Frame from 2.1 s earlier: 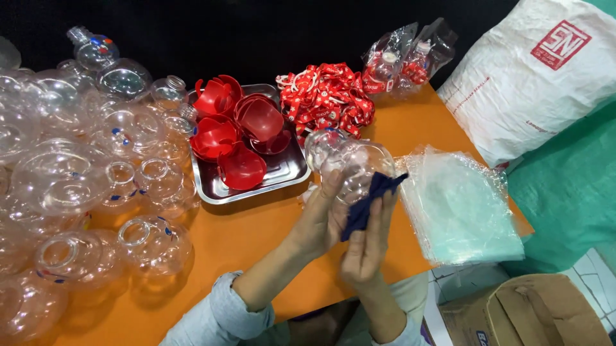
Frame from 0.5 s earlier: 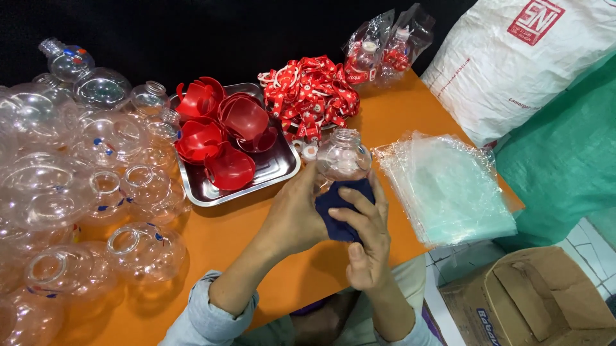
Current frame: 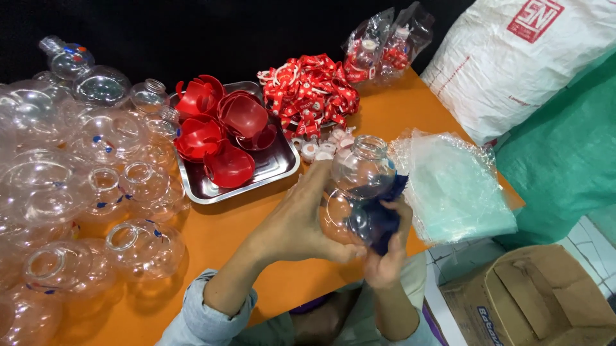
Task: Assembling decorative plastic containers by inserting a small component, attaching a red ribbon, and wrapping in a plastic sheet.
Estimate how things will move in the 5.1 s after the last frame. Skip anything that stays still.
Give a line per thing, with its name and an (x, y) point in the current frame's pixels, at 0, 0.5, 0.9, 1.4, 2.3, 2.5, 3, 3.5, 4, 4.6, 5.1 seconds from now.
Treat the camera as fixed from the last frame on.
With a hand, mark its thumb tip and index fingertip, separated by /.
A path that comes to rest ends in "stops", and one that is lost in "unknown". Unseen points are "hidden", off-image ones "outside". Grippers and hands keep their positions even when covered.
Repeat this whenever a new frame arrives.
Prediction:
clear snowman-shaped plastic bottle: (358, 190) (347, 182) (317, 184) (296, 192) (293, 189) (293, 187) (298, 191) (307, 201) (308, 200) (326, 217) (329, 231)
dark blue cloth: (380, 217) (352, 194) (343, 184) (323, 182) (313, 211) (303, 203) (323, 193) (332, 214) (334, 200) (344, 210) (325, 204)
left hand: (356, 249)/(355, 175) (338, 231)/(348, 166) (282, 193)/(295, 165) (274, 198)/(293, 181) (275, 188)/(295, 180) (278, 184)/(298, 185) (276, 184)/(302, 178) (287, 189)/(308, 180) (294, 192)/(302, 190) (336, 245)/(326, 200) (337, 259)/(326, 216)
right hand: (398, 234)/(384, 208) (376, 177)/(355, 164) (317, 199)/(326, 162) (306, 202)/(313, 173) (307, 230)/(310, 205) (292, 227)/(299, 197) (313, 217)/(320, 186) (299, 227)/(315, 189) (323, 216)/(327, 193) (357, 196)/(338, 205) (353, 206)/(332, 202)

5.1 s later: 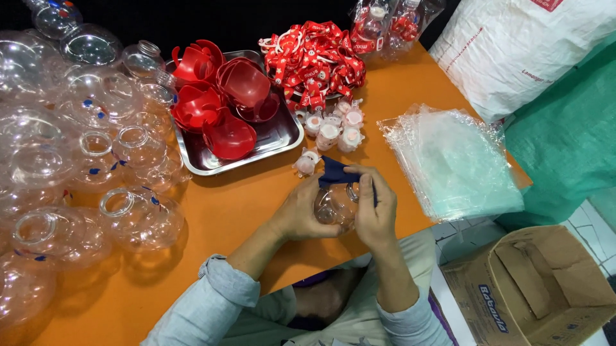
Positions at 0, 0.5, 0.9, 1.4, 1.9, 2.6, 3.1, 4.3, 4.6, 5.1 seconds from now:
clear snowman-shaped plastic bottle: (339, 203) (337, 193) (335, 184) (330, 185) (325, 179) (325, 180) (315, 167) (327, 172) (322, 165) (323, 167)
dark blue cloth: (337, 173) (362, 169) (362, 172) (350, 193) (328, 196) (346, 189) (321, 187) (349, 183) (339, 187) (344, 185)
left hand: (347, 231)/(336, 187) (341, 224)/(333, 174) (339, 200)/(338, 176) (323, 186)/(334, 172) (314, 180)/(323, 167) (316, 177)/(325, 166) (305, 169)/(311, 162) (336, 183)/(319, 156) (331, 181)/(308, 154) (331, 180)/(310, 155)
right hand: (367, 174)/(344, 171) (372, 205)/(368, 168) (360, 207)/(360, 178) (364, 205)/(346, 188) (329, 220)/(327, 199) (353, 205)/(345, 185) (312, 215)/(316, 188) (348, 193)/(353, 169) (328, 209)/(336, 183) (340, 205)/(350, 177)

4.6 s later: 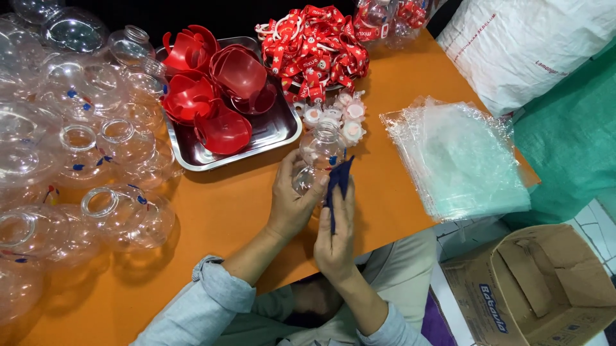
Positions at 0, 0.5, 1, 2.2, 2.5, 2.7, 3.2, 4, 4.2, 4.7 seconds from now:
clear snowman-shaped plastic bottle: (321, 161) (321, 164) (319, 162) (324, 178) (323, 177) (319, 176) (324, 181) (316, 182) (315, 181) (302, 167)
dark blue cloth: (338, 185) (344, 184) (335, 181) (354, 179) (350, 184) (345, 183) (347, 186) (338, 188) (338, 187) (319, 196)
left hand: (329, 179)/(305, 150) (330, 178)/(307, 151) (327, 175)/(310, 150) (326, 197)/(322, 163) (321, 184)/(325, 162) (317, 179)/(321, 161) (318, 173)/(333, 164) (319, 180)/(326, 172) (319, 179)/(327, 170) (286, 161)/(310, 158)
right hand: (326, 209)/(334, 181) (339, 204)/(350, 175) (315, 211)/(333, 177) (307, 227)/(347, 165) (310, 216)/(345, 175) (305, 215)/(343, 173) (297, 219)/(342, 172) (306, 221)/(337, 177) (306, 219)/(337, 176) (289, 228)/(322, 194)

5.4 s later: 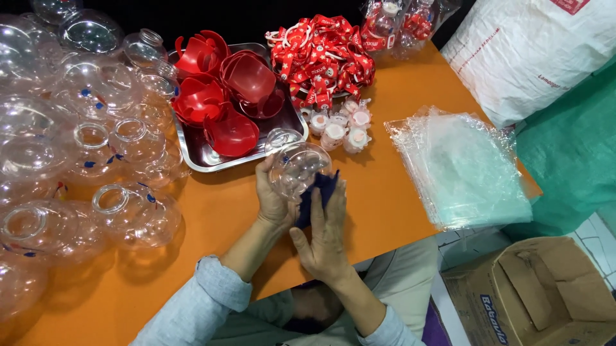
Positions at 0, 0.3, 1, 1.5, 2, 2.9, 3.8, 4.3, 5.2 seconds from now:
clear snowman-shaped plastic bottle: (297, 167) (296, 169) (316, 190) (323, 216) (330, 196) (302, 181) (344, 202) (329, 192) (324, 198)
dark blue cloth: (317, 194) (314, 193) (321, 178) (318, 185) (342, 172) (334, 185) (363, 173) (344, 164) (334, 179)
left hand: (272, 152)/(300, 146) (268, 154)/(295, 148) (312, 189)/(325, 173) (323, 218)/(334, 201) (336, 228)/(331, 179) (320, 182)/(285, 134) (343, 227)/(337, 160) (339, 211)/(326, 161) (336, 218)/(327, 170)
right hand: (290, 229)/(315, 187) (283, 228)/(310, 186) (344, 216)/(313, 179) (315, 199)/(307, 195) (337, 174)/(323, 163) (298, 213)/(330, 174) (370, 201)/(343, 159) (361, 171)/(340, 155) (329, 195)/(323, 166)

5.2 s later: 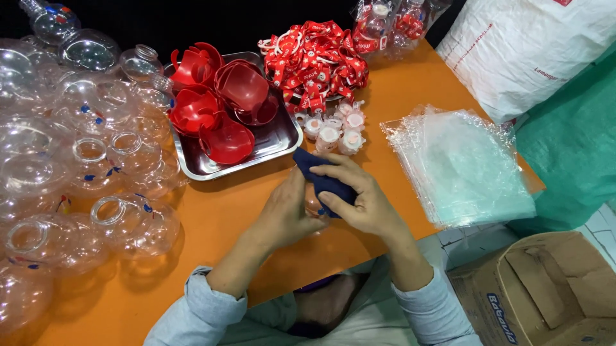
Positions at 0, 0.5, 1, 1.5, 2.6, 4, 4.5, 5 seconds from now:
clear snowman-shaped plastic bottle: (318, 200) (313, 198) (314, 201) (309, 198) (309, 194) (312, 191) (317, 195) (306, 184)
dark blue cloth: (324, 180) (321, 180) (326, 178) (320, 175) (321, 176) (325, 189) (334, 180) (313, 197)
left hand: (331, 219)/(319, 171) (325, 214)/(305, 148) (321, 211)/(320, 159) (326, 217)/(313, 154) (330, 217)/(314, 170) (310, 196)/(310, 165) (342, 224)/(325, 175) (315, 192)/(302, 172)
right hand: (320, 196)/(313, 168) (320, 179)/(312, 169) (322, 177)/(318, 177) (313, 173)/(313, 169) (323, 192)/(316, 169) (338, 192)/(317, 196) (348, 174)/(324, 191) (316, 202)/(330, 171)

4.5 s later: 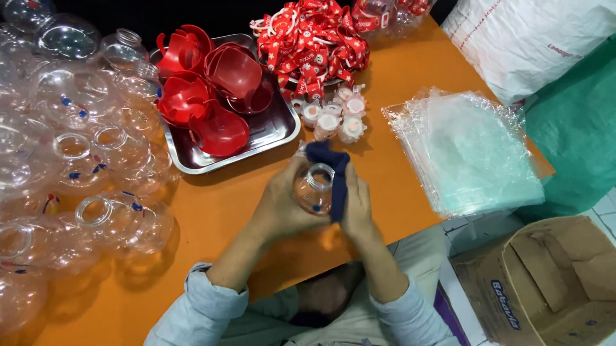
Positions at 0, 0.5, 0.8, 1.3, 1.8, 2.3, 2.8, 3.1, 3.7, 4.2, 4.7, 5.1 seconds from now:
clear snowman-shaped plastic bottle: (316, 189) (304, 177) (305, 178) (311, 179) (306, 191) (320, 192) (313, 198) (311, 195) (313, 193) (303, 177) (315, 199) (311, 190)
dark blue cloth: (333, 173) (311, 192) (317, 192) (323, 193) (304, 201) (332, 197) (314, 205) (312, 199) (335, 188) (319, 191) (346, 185) (339, 194)
left hand: (342, 219)/(324, 168) (314, 185)/(299, 165) (321, 187)/(313, 159) (322, 195)/(308, 146) (321, 188)/(314, 159) (336, 210)/(320, 169) (330, 210)/(321, 169) (325, 201)/(320, 164) (337, 218)/(325, 168) (325, 192)/(306, 153) (332, 218)/(321, 167) (333, 206)/(318, 160)
right hand: (348, 167)/(323, 185) (314, 198)/(329, 164) (325, 195)/(335, 159) (321, 206)/(337, 168) (298, 181)/(299, 170) (355, 169)/(332, 154) (319, 178)/(315, 158) (313, 189)/(301, 171) (340, 163)/(323, 144) (322, 202)/(327, 164) (343, 180)/(336, 168) (337, 197)/(318, 201)

